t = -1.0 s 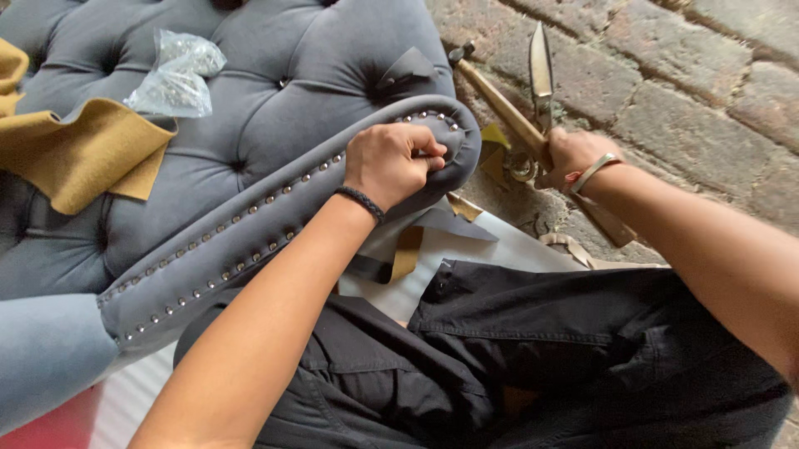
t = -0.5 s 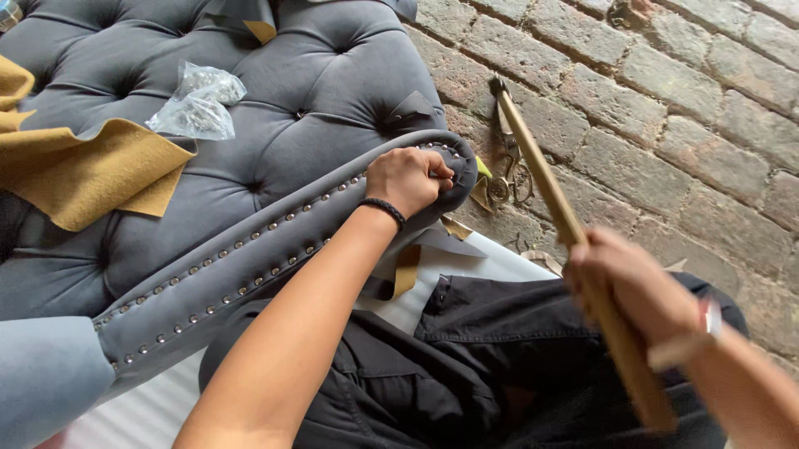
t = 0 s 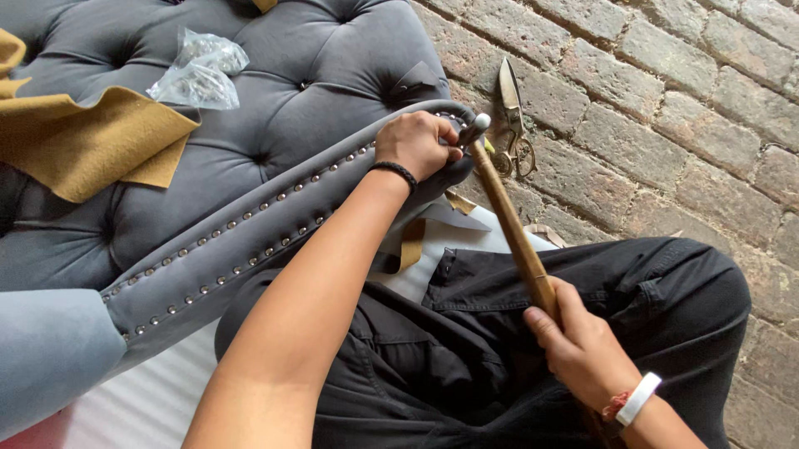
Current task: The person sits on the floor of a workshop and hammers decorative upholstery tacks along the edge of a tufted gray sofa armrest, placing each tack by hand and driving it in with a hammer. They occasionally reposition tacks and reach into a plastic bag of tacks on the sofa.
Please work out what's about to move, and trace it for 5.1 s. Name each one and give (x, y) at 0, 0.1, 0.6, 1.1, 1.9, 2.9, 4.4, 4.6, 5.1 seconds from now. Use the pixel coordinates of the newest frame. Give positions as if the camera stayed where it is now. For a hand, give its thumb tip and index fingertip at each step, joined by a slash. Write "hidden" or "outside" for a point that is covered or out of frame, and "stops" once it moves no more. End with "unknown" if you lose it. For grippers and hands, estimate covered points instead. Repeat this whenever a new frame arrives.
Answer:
wooden-handled hammer: (533, 271) (542, 268) (549, 270) (552, 274) (583, 250) (586, 270) (484, 132) (486, 133) (480, 123)
left hand: (460, 154)/(453, 140) (460, 155)/(459, 142) (460, 159)/(459, 143) (458, 163)/(456, 140) (447, 146)/(453, 128) (445, 146)/(448, 132) (460, 149)/(461, 143) (459, 156)/(461, 150) (280, 94)/(279, 87)
right hand: (525, 312)/(534, 285) (535, 305)/(537, 282) (546, 301)/(554, 277) (551, 301)/(556, 280) (574, 293)/(588, 266) (581, 304)/(594, 286) (468, 139)/(471, 143) (461, 136)/(471, 143) (456, 137)/(469, 137)

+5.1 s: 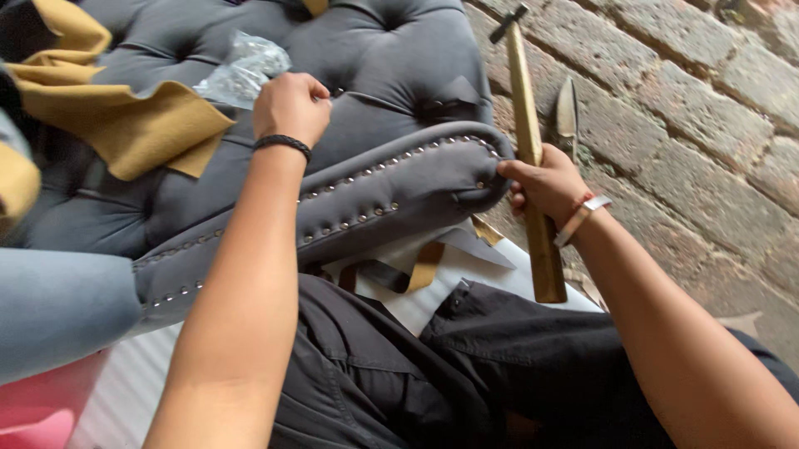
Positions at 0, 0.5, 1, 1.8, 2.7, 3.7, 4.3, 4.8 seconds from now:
wooden-handled hammer: (531, 152) (532, 154) (532, 153) (569, 107) (559, 126) (547, 130) (545, 128) (593, 280)
silver upholstery tack: (340, 92) hidden hidden (504, 151) (514, 159) (504, 158) hidden hidden
left hand: (324, 100)/(325, 93) (341, 85)/(341, 78) (315, 77)/(314, 79) (500, 145)/(502, 143) (490, 168)/(484, 158) (490, 167)/(487, 156) (506, 168)/(501, 152) (513, 165)/(511, 158)
right hand: (500, 164)/(516, 166) (505, 162)/(516, 165) (500, 159)/(513, 164) (519, 140)/(539, 124) (526, 154)/(535, 141) (513, 153)/(526, 141) (509, 153)/(526, 140) (578, 301)/(569, 291)

